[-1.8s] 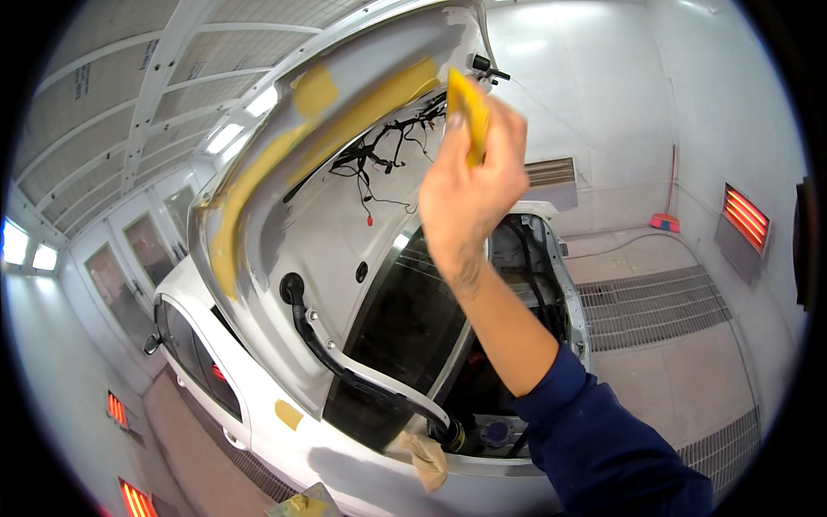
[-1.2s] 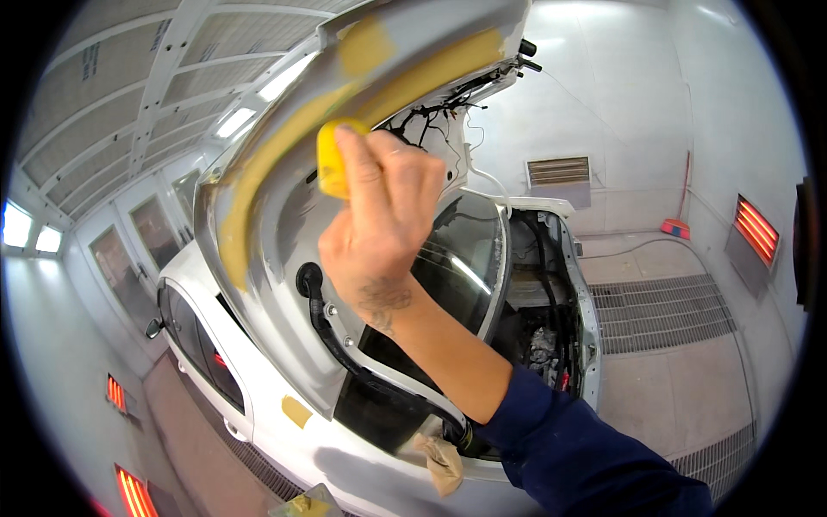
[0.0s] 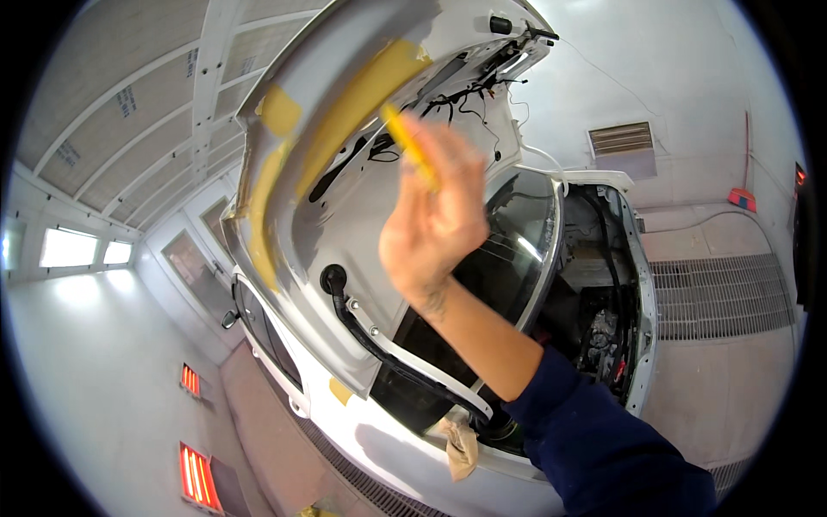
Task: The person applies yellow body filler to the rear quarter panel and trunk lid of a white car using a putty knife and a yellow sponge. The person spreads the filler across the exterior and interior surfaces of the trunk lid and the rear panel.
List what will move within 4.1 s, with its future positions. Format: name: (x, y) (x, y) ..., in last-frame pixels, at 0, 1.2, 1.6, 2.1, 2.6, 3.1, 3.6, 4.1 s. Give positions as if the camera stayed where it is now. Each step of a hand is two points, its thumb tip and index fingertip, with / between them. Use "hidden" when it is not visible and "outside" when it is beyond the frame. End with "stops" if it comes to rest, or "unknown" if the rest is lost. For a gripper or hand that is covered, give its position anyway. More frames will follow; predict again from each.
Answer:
yellow plastic filler spreader: (408, 145) (293, 236) (336, 196) (338, 195) (355, 263) (579, 95) (533, 39) (744, 262)
metal putty knives with filler: (315, 512) outside outside (323, 500) (339, 484) (398, 516) outside hidden
white and grey car trunk lid: (381, 149) (381, 149) (381, 149) (381, 149) (381, 149) (418, 129) (443, 130) (576, 226)
left hand: outside outside outside outside outside/(370, 513) outside outside unknown
right hand: (410, 157)/(406, 119) (314, 247)/(295, 221) (317, 225)/(310, 217) (322, 225)/(307, 212) (383, 264)/(357, 251) (588, 90)/(581, 92) (526, 16)/(523, 29) (746, 249)/(745, 251)

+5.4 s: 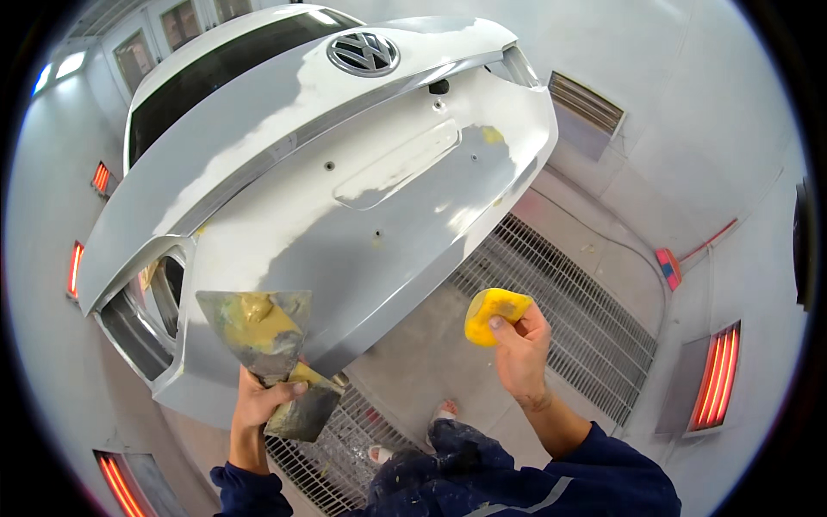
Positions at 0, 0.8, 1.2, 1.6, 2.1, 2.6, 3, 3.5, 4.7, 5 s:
yellow plastic filler spreader: (495, 315) (401, 250) (494, 251) (516, 213) (524, 209) (536, 190) (511, 178) (481, 229) (529, 179) (506, 217)
metal putty knives with filler: (269, 352) (336, 298) (307, 312) (284, 345) (268, 352) (256, 346) (270, 348) (279, 318) (257, 335) (261, 327)
left hand: (302, 390)/(295, 355) (374, 337)/(364, 298) (356, 348)/(341, 323) (331, 373)/(308, 337) (306, 383)/(290, 379) (304, 385)/(288, 380) (313, 388)/(295, 379) (328, 354)/(317, 320) (303, 388)/(307, 370) (307, 375)/(315, 380)
right hand: (492, 320)/(496, 300) (400, 280)/(383, 265) (489, 273)/(484, 252) (519, 224)/(514, 214) (525, 220)/(520, 208) (534, 198)/(532, 183) (528, 189)/(524, 179) (497, 238)/(488, 219) (532, 189)/(528, 169) (516, 228)/(512, 206)

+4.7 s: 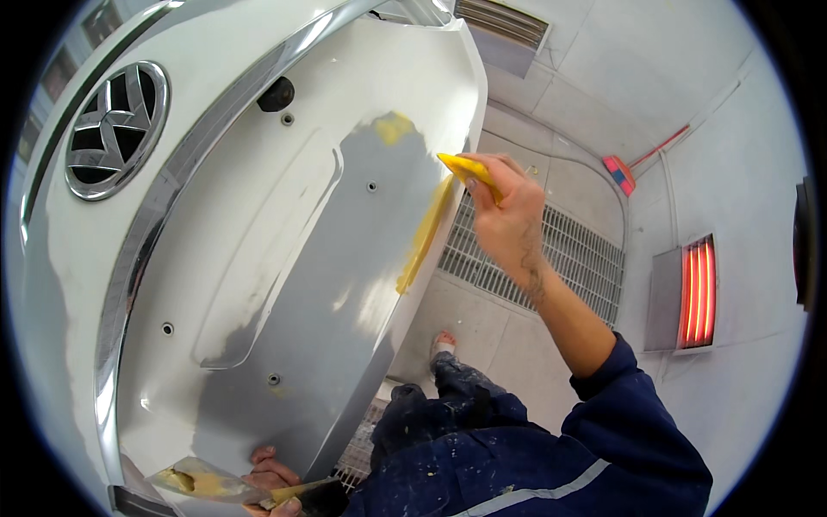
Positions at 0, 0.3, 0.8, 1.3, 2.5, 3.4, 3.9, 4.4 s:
yellow plastic filler spreader: (470, 173) (445, 242) (422, 202) (472, 251) (423, 208) (384, 356) (493, 260) (335, 434)
metal putty knives with filler: (226, 486) (224, 486) (227, 484) (227, 481) (222, 481) (218, 480) (229, 452) (281, 427)
left hand: outside/(286, 492) outside/(299, 506) (290, 516)/(292, 497) (282, 503)/(269, 474) (269, 499)/(250, 470) (261, 511)/(236, 479) (279, 477)/(253, 450) (329, 446)/(304, 420)
right hand: (478, 187)/(466, 160) (463, 253)/(452, 227) (444, 225)/(437, 210) (475, 262)/(460, 237) (453, 232)/(439, 217) (420, 351)/(400, 331) (490, 262)/(487, 249) (358, 439)/(325, 447)

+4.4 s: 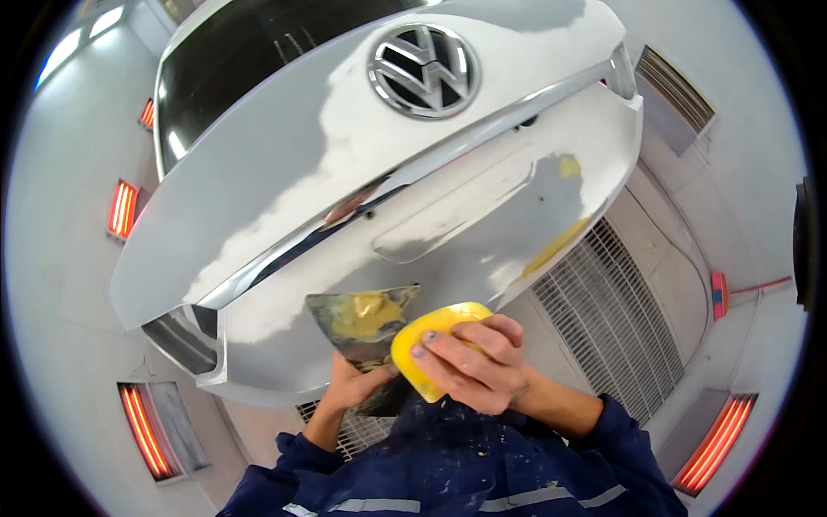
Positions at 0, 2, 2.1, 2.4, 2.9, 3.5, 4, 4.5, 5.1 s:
yellow plastic filler spreader: (437, 346) (590, 171) (591, 166) (561, 199) (619, 200) (578, 210) (583, 172) (607, 195) (612, 197)
metal putty knives with filler: (366, 333) (339, 353) (340, 352) (342, 352) (334, 349) (329, 354) (330, 353) (343, 347) (345, 349)
left hand: (395, 368)/(388, 339) (373, 377)/(351, 346) (374, 375)/(351, 344) (376, 374)/(353, 342) (364, 375)/(347, 342) (361, 380)/(340, 350) (363, 377)/(345, 349) (378, 371)/(349, 339) (379, 372)/(349, 339)
right hand: (445, 362)/(428, 350) (592, 191)/(585, 164) (597, 183)/(591, 155) (570, 209)/(564, 189) (620, 205)/(619, 191) (592, 215)/(580, 206) (597, 179)/(588, 167) (617, 199)/(605, 188) (623, 197)/(610, 189)

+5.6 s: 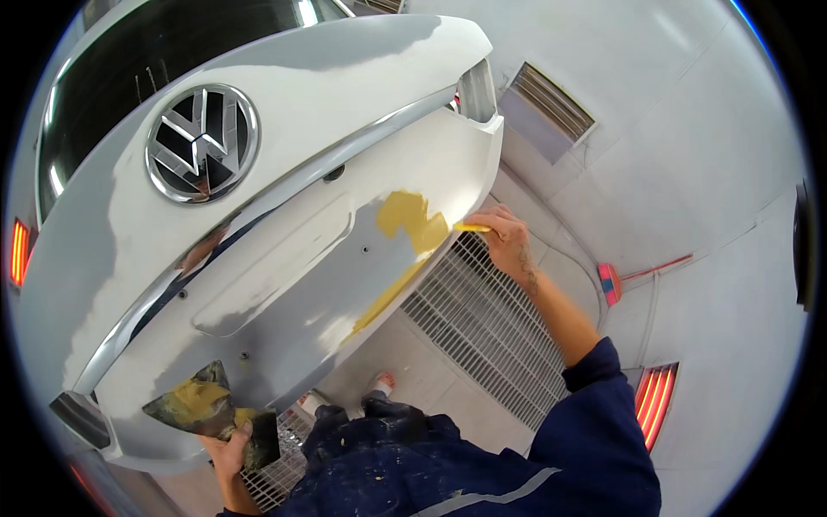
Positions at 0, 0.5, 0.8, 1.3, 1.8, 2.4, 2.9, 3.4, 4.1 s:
yellow plastic filler spreader: (473, 229) (491, 227) (450, 229) (458, 205) (447, 298) (325, 419) (323, 405) (275, 462) (202, 516)
metal putty knives with filler: (208, 408) (210, 407) (211, 408) (214, 411) (229, 410) (172, 423) (95, 452) (116, 439) (125, 439)
white and grey car trunk lid: (253, 235) (253, 235) (253, 235) (253, 235) (253, 235) (253, 235) (174, 311) (130, 353) (130, 353)
left hand: (246, 431)/(216, 400) (246, 429)/(220, 399) (246, 430)/(216, 400) (251, 434)/(226, 407) (262, 433)/(246, 408) (212, 453)/(194, 423) (125, 475)/(111, 449) (143, 479)/(134, 448) (145, 479)/(145, 464)
right hand: (485, 230)/(468, 222) (489, 234)/(477, 222) (466, 242)/(456, 225) (465, 221)/(463, 209) (439, 304)/(441, 286) (340, 434)/(344, 426) (344, 416)/(323, 380) (280, 467)/(269, 458) (204, 515)/(188, 504)

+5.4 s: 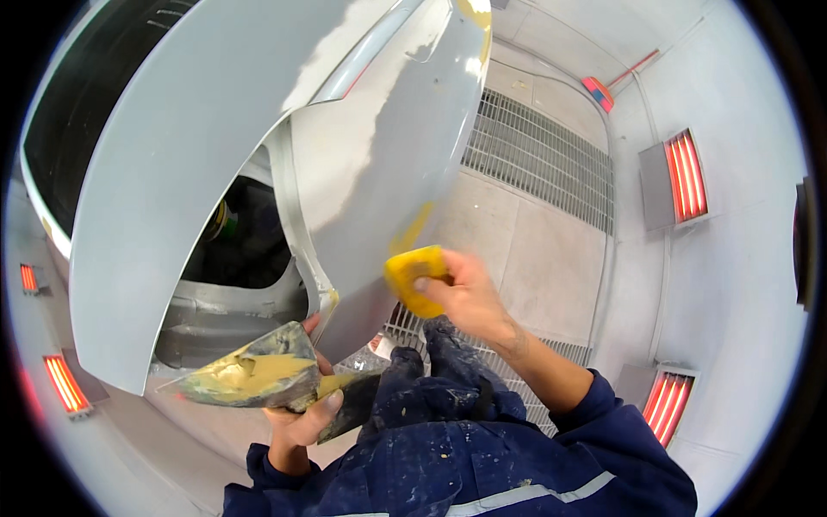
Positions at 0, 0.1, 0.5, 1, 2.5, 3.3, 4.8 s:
yellow plastic filler spreader: (417, 278) (453, 243) (405, 250) (417, 208) (435, 242) (258, 243) (276, 127)
metal putty knives with filler: (271, 377) (263, 371) (268, 381) (266, 372) (277, 344) (349, 329) (370, 318)
left hand: (334, 394)/(320, 381) (332, 395)/(317, 379) (332, 399)/(317, 379) (335, 396)/(313, 371) (340, 382)/(308, 333) (363, 360)/(356, 331) (371, 360)/(360, 326)
right hand: (425, 279)/(413, 263) (451, 255)/(440, 236) (425, 264)/(413, 242) (433, 228)/(429, 213) (428, 245)/(422, 228) (287, 255)/(249, 231) (310, 117)/(271, 108)

